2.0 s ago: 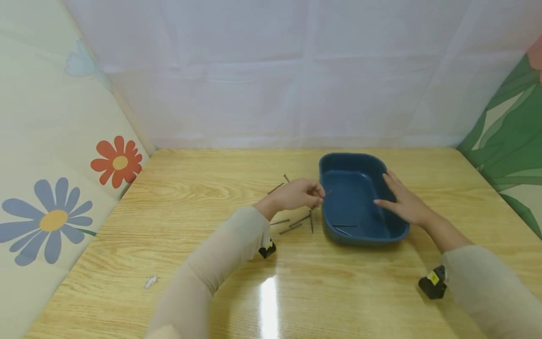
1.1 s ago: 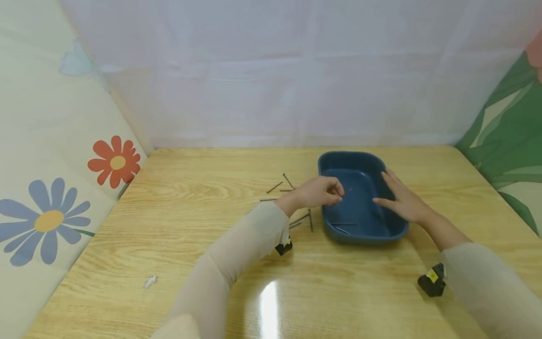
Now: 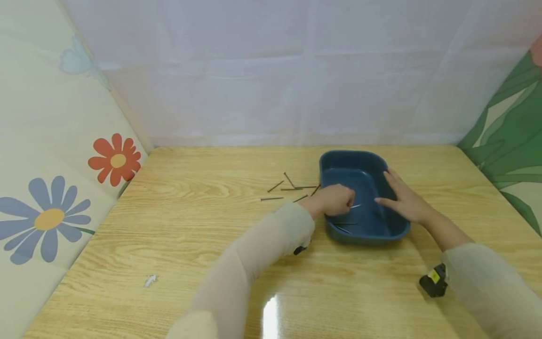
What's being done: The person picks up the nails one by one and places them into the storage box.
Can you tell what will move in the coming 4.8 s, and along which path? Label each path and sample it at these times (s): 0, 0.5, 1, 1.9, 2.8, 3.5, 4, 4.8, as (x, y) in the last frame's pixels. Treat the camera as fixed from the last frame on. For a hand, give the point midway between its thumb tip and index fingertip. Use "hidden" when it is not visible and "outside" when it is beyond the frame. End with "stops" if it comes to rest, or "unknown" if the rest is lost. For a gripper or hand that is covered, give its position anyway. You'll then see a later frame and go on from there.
dark metal nail: (353, 207) hidden hidden hidden (343, 221) stops
left hand: (355, 208) (352, 213) (352, 214) (353, 216) (366, 206) (349, 192) (321, 191) (292, 193)

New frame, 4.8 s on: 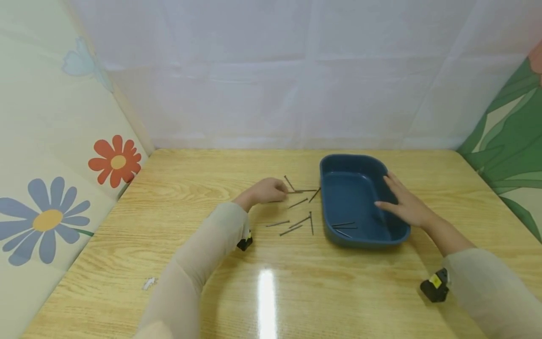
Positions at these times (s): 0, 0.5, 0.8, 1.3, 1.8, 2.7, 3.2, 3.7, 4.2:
dark metal nail: (274, 201) (274, 201) (278, 202) (279, 201) (286, 199) (309, 195) (326, 190) (340, 192) (353, 199)
left hand: (292, 196) (282, 199) (278, 201) (279, 203) (291, 199) (312, 197) (327, 194) (343, 197) (357, 203)

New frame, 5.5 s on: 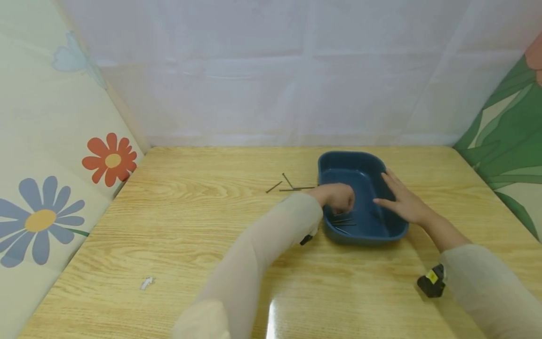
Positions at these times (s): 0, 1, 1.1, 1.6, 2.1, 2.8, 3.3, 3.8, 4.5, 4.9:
left hand: (352, 211) (349, 212) (349, 211) (353, 212) (364, 208) (352, 198) (336, 194) (318, 195) (306, 198) (303, 198)

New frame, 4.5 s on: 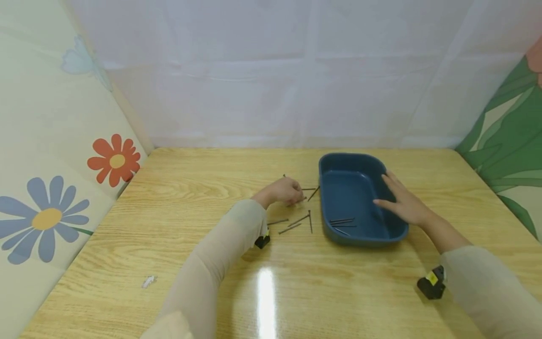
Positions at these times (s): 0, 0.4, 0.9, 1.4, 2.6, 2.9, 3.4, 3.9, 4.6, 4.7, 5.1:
dark metal nail: (299, 202) (299, 202) (301, 200) (302, 199) (308, 198) (312, 195) (324, 188) (337, 185) (352, 189) (354, 191) (355, 201)
left hand: (307, 199) (303, 199) (302, 200) (303, 202) (315, 192) (319, 190) (329, 186) (342, 186) (357, 192) (358, 195) (359, 201)

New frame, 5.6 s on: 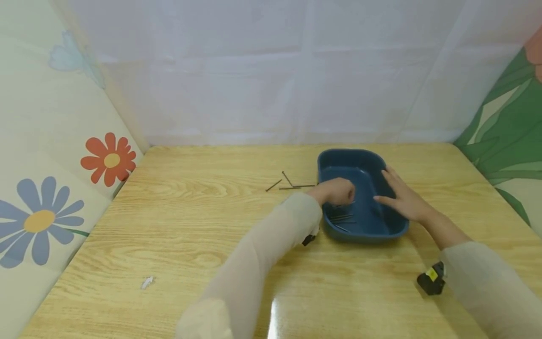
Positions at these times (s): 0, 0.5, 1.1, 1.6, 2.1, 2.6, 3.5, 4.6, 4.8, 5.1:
left hand: (354, 200) (351, 204) (349, 205) (362, 199) (366, 183) (358, 183) (327, 182) (282, 179) (279, 178) (277, 180)

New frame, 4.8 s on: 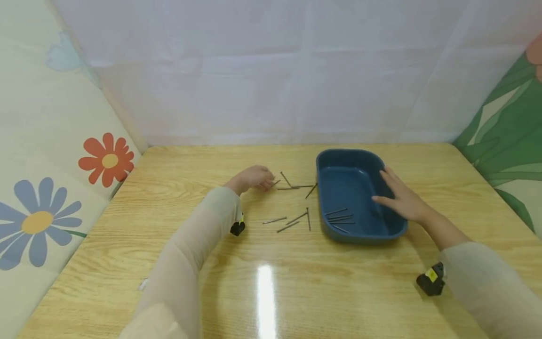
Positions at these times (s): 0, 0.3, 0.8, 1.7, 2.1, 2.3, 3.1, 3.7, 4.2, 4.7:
dark metal nail: (274, 184) (274, 184) (276, 183) (277, 179) (286, 177) (293, 177) (321, 172) (338, 173) (349, 180) (351, 191)
left hand: (278, 179) (276, 181) (279, 186) (279, 183) (289, 181) (297, 180) (324, 175) (342, 177) (353, 184) (355, 192)

